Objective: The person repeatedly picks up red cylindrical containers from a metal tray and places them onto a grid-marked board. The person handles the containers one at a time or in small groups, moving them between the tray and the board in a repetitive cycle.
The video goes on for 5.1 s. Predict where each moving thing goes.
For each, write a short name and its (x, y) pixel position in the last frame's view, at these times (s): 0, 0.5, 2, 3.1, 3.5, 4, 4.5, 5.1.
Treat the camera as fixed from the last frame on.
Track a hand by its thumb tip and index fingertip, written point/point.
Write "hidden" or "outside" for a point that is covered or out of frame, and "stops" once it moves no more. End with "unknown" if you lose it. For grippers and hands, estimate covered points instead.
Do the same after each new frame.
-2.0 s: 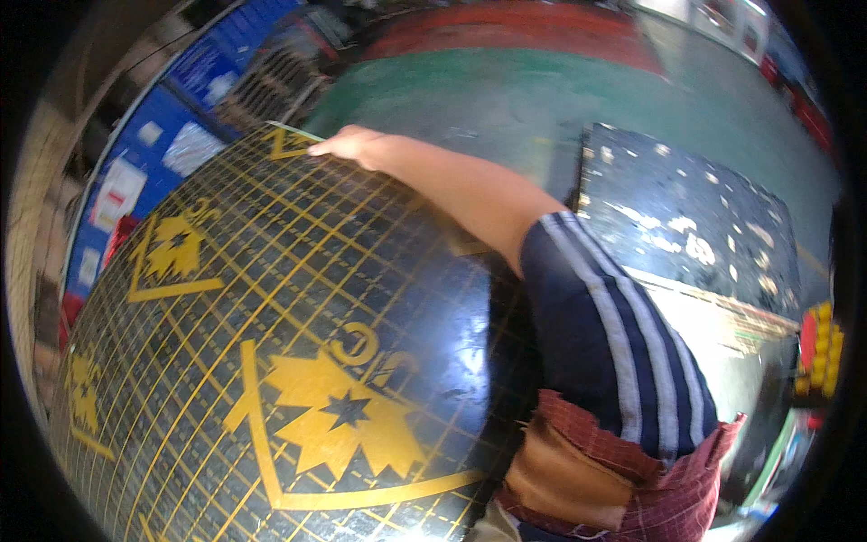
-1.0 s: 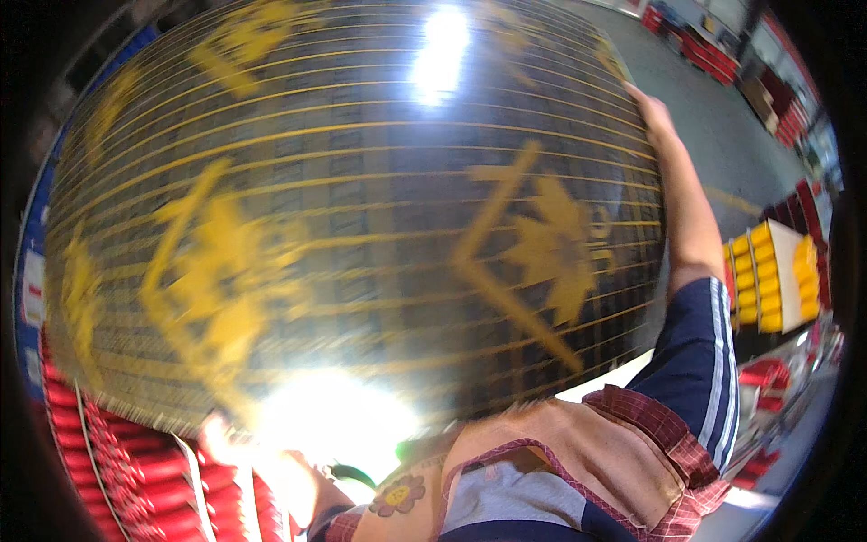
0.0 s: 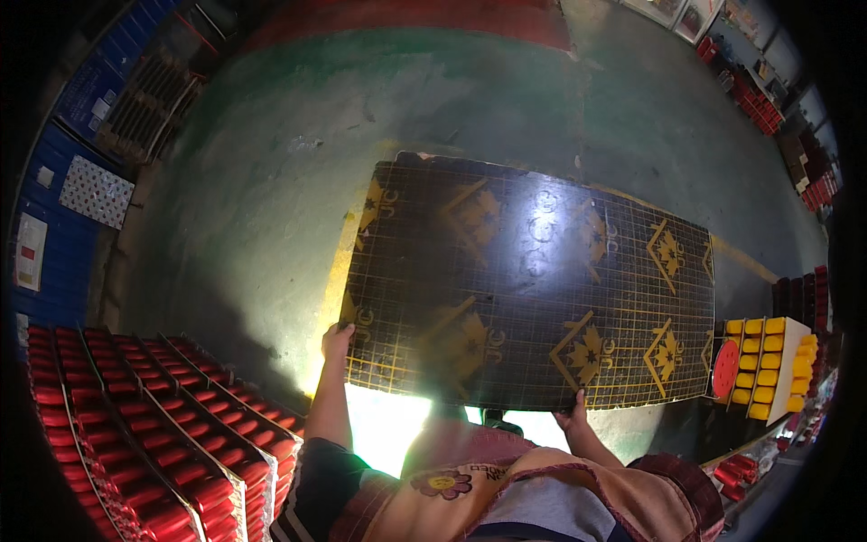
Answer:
left hand: (352, 323)/(347, 321) (358, 318)/(343, 307) outside outside outside outside outside outside
right hand: (584, 387)/(566, 383) (589, 365)/(567, 366) (166, 512)/(147, 503) outside (277, 537)/outside outside outside (165, 532)/(151, 534)

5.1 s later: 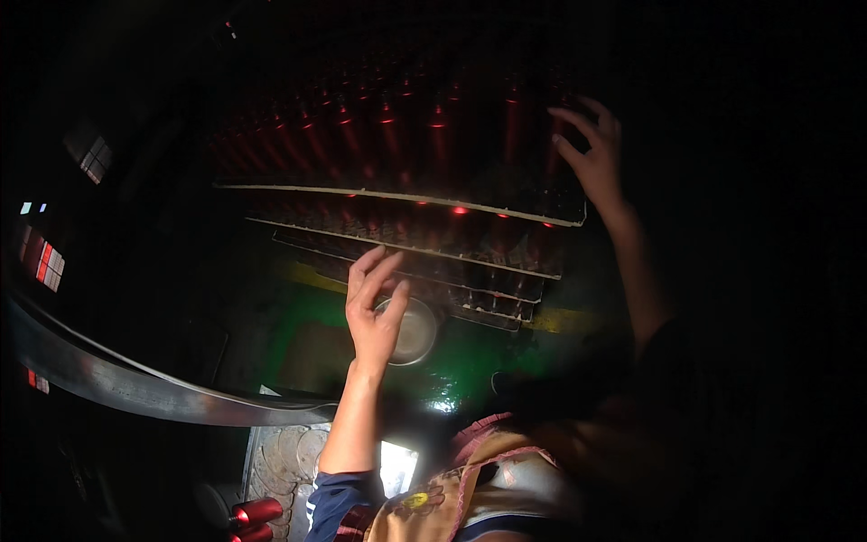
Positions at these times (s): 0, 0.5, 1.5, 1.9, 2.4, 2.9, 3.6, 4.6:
red metal bottle: (393, 146) (420, 155) (324, 337) (368, 516) (259, 517) outside outside hidden
red metal bottle: (558, 138) (572, 154) (398, 273) (488, 337) (355, 482) (241, 533) (283, 516) hidden
red metal bottle: hidden (459, 105) (459, 105) (459, 105) (459, 105) (459, 105) (459, 105) (383, 274)
red metal bottle: hidden hidden hidden hidden hidden hidden (551, 139) (463, 234)
left hand: (406, 286)/(399, 257) (431, 163)/(419, 135) (317, 325)/(333, 307) (315, 511)/(314, 496) (246, 508)/(234, 507) outside (379, 326)/(375, 308) (347, 284)/(357, 276)
right hand: (551, 144)/(548, 116) (579, 136)/(581, 107) (391, 260)/(371, 272) (477, 327)/(458, 350) (340, 457)/(329, 430) (261, 526)/(248, 524) (541, 158)/(539, 138) (488, 193)/(466, 192)

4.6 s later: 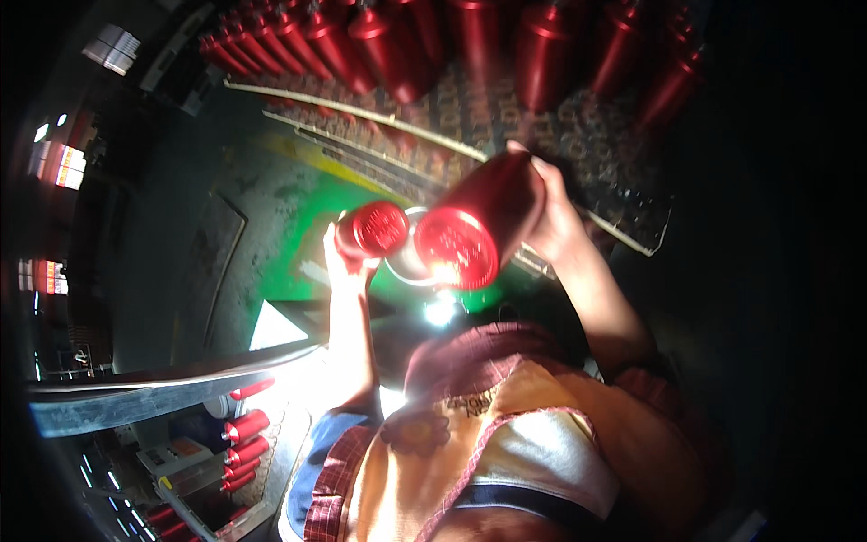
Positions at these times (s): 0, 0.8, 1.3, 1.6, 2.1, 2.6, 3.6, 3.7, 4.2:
red metal bottle: (371, 230) (358, 252) (342, 455) (319, 472) stops
red metal bottle: (481, 220) (449, 218) (394, 375) (307, 462) (313, 443) stops
red metal bottle: hidden hidden hidden hidden hidden (565, 52) (359, 211) (355, 209) (367, 282)
red metal bottle: hidden hidden hidden hidden hidden (670, 86) (415, 171) (398, 171) (444, 191)
left hand: (332, 227)/(348, 214) (347, 231)/(360, 219) (318, 453)/(307, 450) (316, 467)/(303, 468) (342, 425)/(333, 419) (586, 63)/(584, 21) (356, 213)/(379, 205) (354, 212)/(375, 203) (374, 257)/(386, 241)
right hand: (538, 162)/(506, 147) (433, 194)/(417, 193) (398, 329)/(383, 305) (326, 463)/(310, 466) (380, 380)/(361, 380) (661, 69)/(663, 48) (406, 191)/(393, 156) (384, 211)/(372, 160) (427, 178)/(403, 195)

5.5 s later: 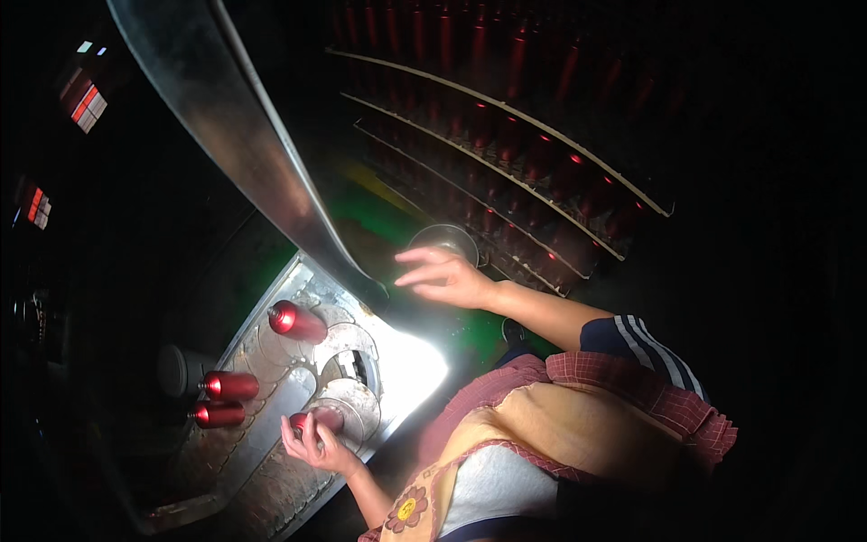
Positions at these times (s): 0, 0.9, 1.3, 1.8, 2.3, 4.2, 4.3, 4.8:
red metal bottle: hidden (567, 72) (456, 177) (386, 199) (404, 307) hidden hidden hidden
red metal bottle: hidden (644, 97) (589, 157) (466, 140) (495, 225) hidden hidden hidden
red metal bottle: hidden hidden hidden hidden hidden (518, 59) (510, 67) (420, 184)
red metal bottle: hidden hidden hidden hidden hidden (608, 89) (618, 96) (510, 142)
left hand: (316, 423)/(312, 415) (574, 76)/(576, 58) (414, 143)/(422, 141) (389, 200)/(410, 199) (384, 275)/(392, 269) (525, 72)/(522, 50) (519, 76)/(517, 53) (420, 173)/(433, 174)
right hand: (420, 287)/(400, 278) (637, 98)/(640, 79) (631, 130)/(615, 119) (475, 132)/(450, 133) (489, 196)/(476, 205) (602, 87)/(602, 70) (620, 94)/(624, 77) (545, 108)/(525, 106)

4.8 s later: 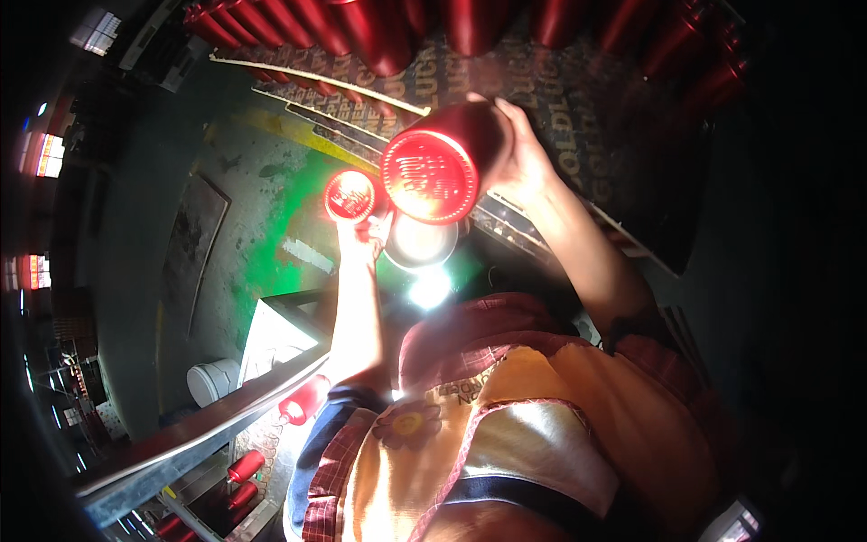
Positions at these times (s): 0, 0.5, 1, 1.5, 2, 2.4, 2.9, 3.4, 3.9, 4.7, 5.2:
red metal bottle: (352, 198) (325, 205) (385, 332) (418, 450) (323, 520) (238, 431) (249, 448) (249, 448) hidden hidden hidden
red metal bottle: (444, 160) (382, 216) (445, 256) (428, 378) (319, 441) (328, 422) (293, 400) (293, 400) hidden hidden hidden
red metal bottle: hidden hidden hidden hidden hidden hidden hidden (597, 2) outside (353, 200) (332, 234)
red metal bottle: hidden hidden hidden hidden hidden hidden hidden (738, 89) (714, 76) (452, 165) (436, 183)
left hand: (346, 190)/(364, 183) (338, 192)/(358, 179) (347, 305)/(365, 286) (368, 445)/(372, 430) (300, 537)/(285, 533) (237, 425)/(223, 425) (228, 473)/(222, 474) (460, 207)/(456, 168) (577, 2)/outside (349, 203)/(373, 198) (328, 227)/(353, 209)
right hand: (497, 98)/(462, 96) (375, 180)/(360, 177) (422, 231)/(419, 241) (404, 342)/(391, 346) (324, 452)/(312, 452) (347, 427)/(327, 433) (423, 368)/(407, 362) (728, 79)/(742, 53) (705, 75)/(714, 53) (476, 153)/(431, 145) (432, 175)/(401, 185)

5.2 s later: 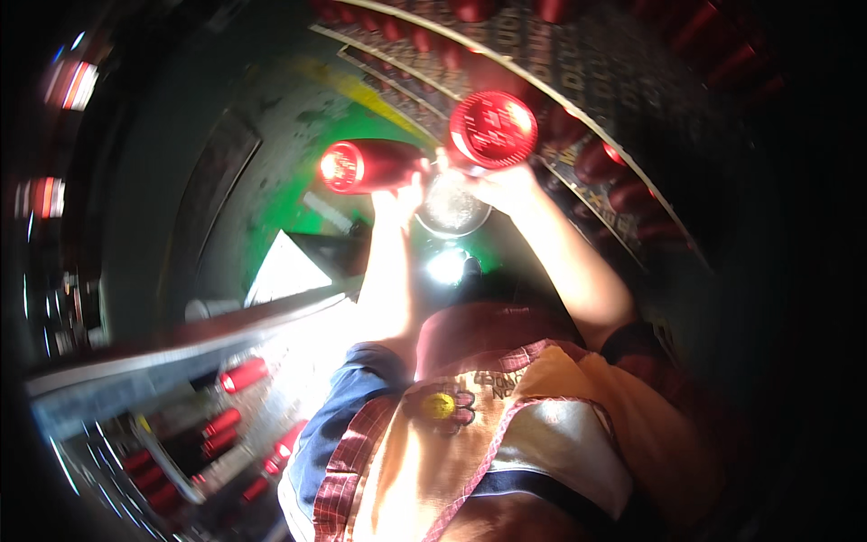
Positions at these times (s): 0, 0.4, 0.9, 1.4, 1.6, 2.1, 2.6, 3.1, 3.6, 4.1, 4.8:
red metal bottle: (373, 165) (422, 409) (297, 501) (277, 470) (282, 464) stops
red metal bottle: (490, 131) (529, 282) (341, 464) (226, 418) (232, 377) (226, 473) stops
left hand: (369, 160)/(399, 146) (373, 380)/(386, 362) (284, 492)/(277, 492) (294, 455)/(283, 456) (321, 482)/(314, 481) (343, 515)/(338, 524) (342, 508)/(327, 512) (335, 498)/(322, 500) (346, 474)/(345, 475) (364, 456)/(364, 445) (385, 461)/(383, 452)
right hand: (489, 122)/(454, 126) (524, 243)/(499, 245) (355, 368)/(334, 356) (230, 377)/(211, 374) (231, 365)/(215, 364) (233, 369)/(216, 368) (323, 433)/(309, 425) (356, 465)/(349, 453) (377, 465)/(370, 456) (411, 460)/(406, 446) (489, 416)/(484, 405)

